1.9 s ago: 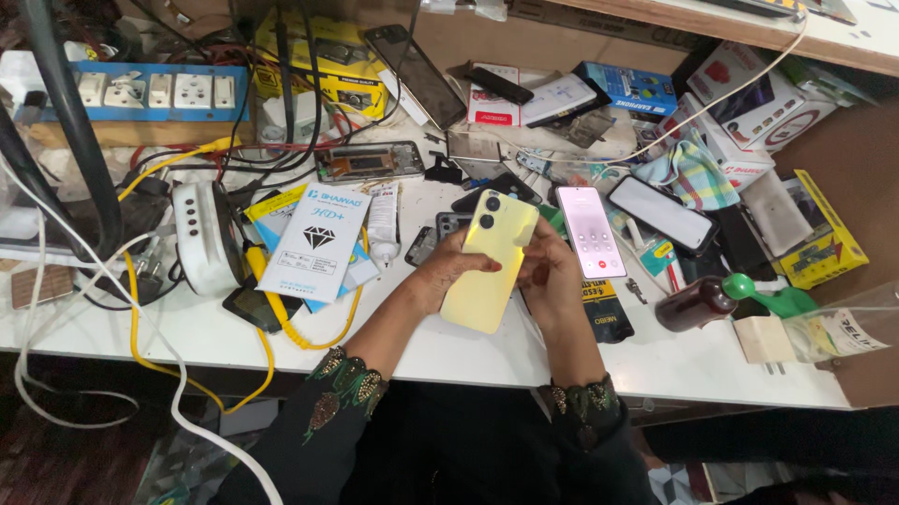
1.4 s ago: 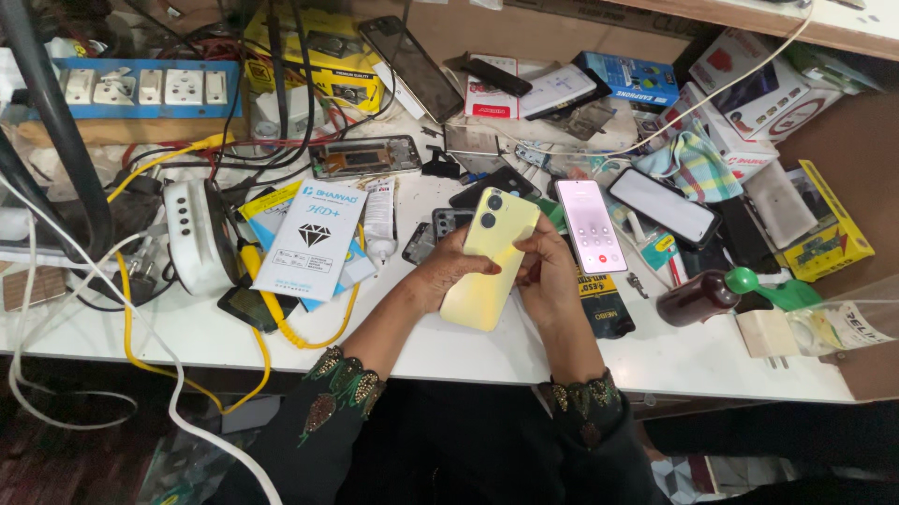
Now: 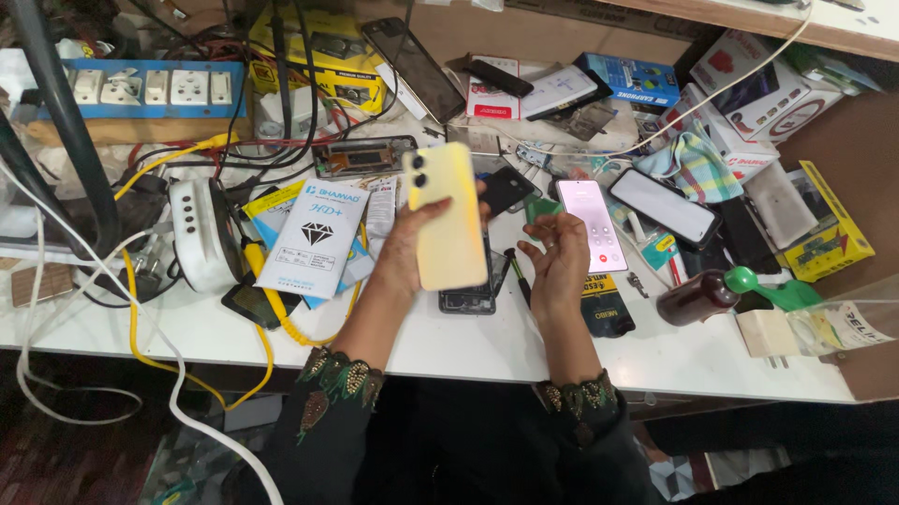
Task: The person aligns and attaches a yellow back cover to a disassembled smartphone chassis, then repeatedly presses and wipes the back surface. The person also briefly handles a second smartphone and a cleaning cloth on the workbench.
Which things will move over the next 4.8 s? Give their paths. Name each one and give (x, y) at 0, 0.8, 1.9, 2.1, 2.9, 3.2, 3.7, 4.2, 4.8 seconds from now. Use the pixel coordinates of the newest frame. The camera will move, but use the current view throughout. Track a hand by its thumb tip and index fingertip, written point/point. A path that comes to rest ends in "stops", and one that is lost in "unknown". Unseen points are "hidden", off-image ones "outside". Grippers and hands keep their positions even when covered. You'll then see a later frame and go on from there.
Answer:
yellow phone back cover: (445, 216) (444, 224) (454, 223) stops
checked cleaning cloth: (694, 166) (694, 166) (694, 166) (694, 166) (873, 89) (893, 197) (544, 318) stops
right hand: (560, 218)/(559, 219) (539, 223)/(541, 222) (725, 180)/(722, 150) (709, 174)/(712, 150) outside outside (576, 276)/(583, 260) (558, 336)/(568, 323) (594, 304)/(602, 300)

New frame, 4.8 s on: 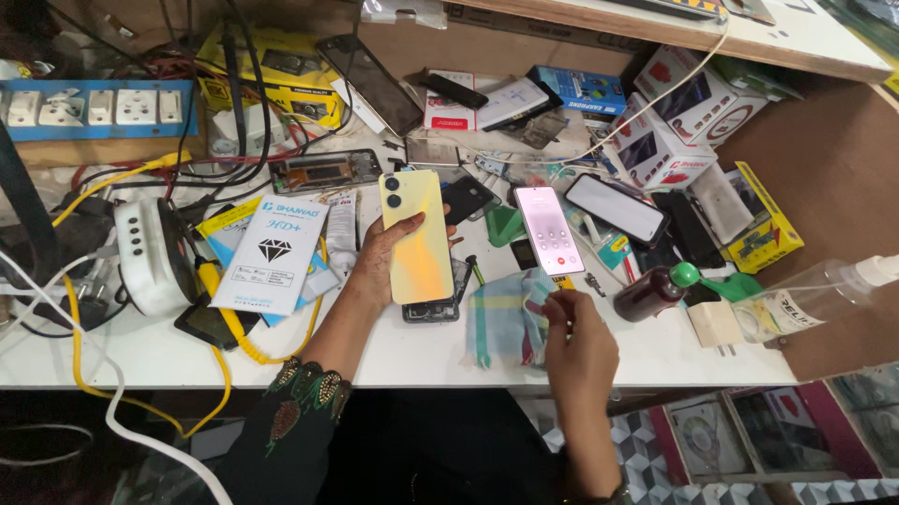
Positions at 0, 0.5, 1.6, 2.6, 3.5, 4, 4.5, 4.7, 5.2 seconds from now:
checked cleaning cloth: (508, 320) (507, 321) (518, 319) (524, 307) (522, 310) (522, 311) (527, 310) (501, 318) (518, 317)
left hand: (421, 217)/(434, 200) (421, 217)/(434, 201) (425, 217)/(437, 203) (392, 193)/(450, 199) (395, 196)/(448, 201) (390, 194)/(447, 201) (380, 195)/(439, 200) stops
right hand: (551, 300)/(558, 296) (551, 320)/(550, 310) (511, 338)/(527, 351) (450, 279)/(429, 252) (442, 280)/(432, 240) (435, 297)/(422, 260) (469, 319)/(485, 301) (514, 304)/(533, 290) (667, 247)/(692, 258)

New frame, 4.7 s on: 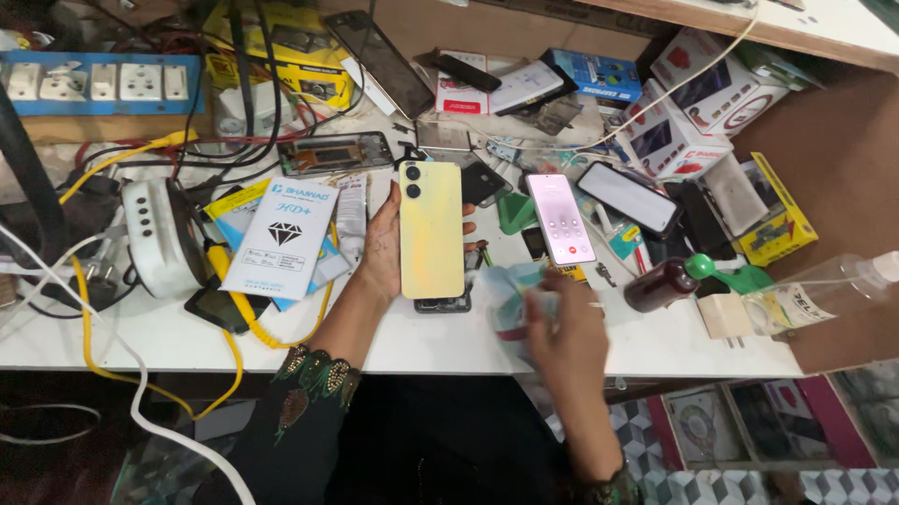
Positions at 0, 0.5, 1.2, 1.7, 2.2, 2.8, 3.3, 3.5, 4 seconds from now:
yellow phone back cover: (431, 230) (433, 230) (435, 232) (436, 233) (435, 232) (437, 230) (410, 211) (406, 208) (441, 242)
clear spray bottle: (815, 296) (815, 296) (815, 296) (815, 296) (815, 296) (825, 288) (832, 301) (848, 307) (805, 379)
left hand: (391, 181)/(453, 186) (395, 181)/(458, 190) (400, 182)/(462, 192) (400, 182)/(463, 193) (399, 181)/(461, 191) (397, 181)/(459, 190) (403, 186)/(428, 171) (404, 185)/(423, 171) (437, 221)/(451, 218)
right hand: (529, 298)/(548, 284) (685, 243)/(710, 255) (685, 256)/(702, 268) (687, 256)/(702, 268) (687, 258)/(703, 268) (811, 279)/(893, 311) (833, 290)/(867, 307) outside/(877, 299) (828, 399)/(826, 386)

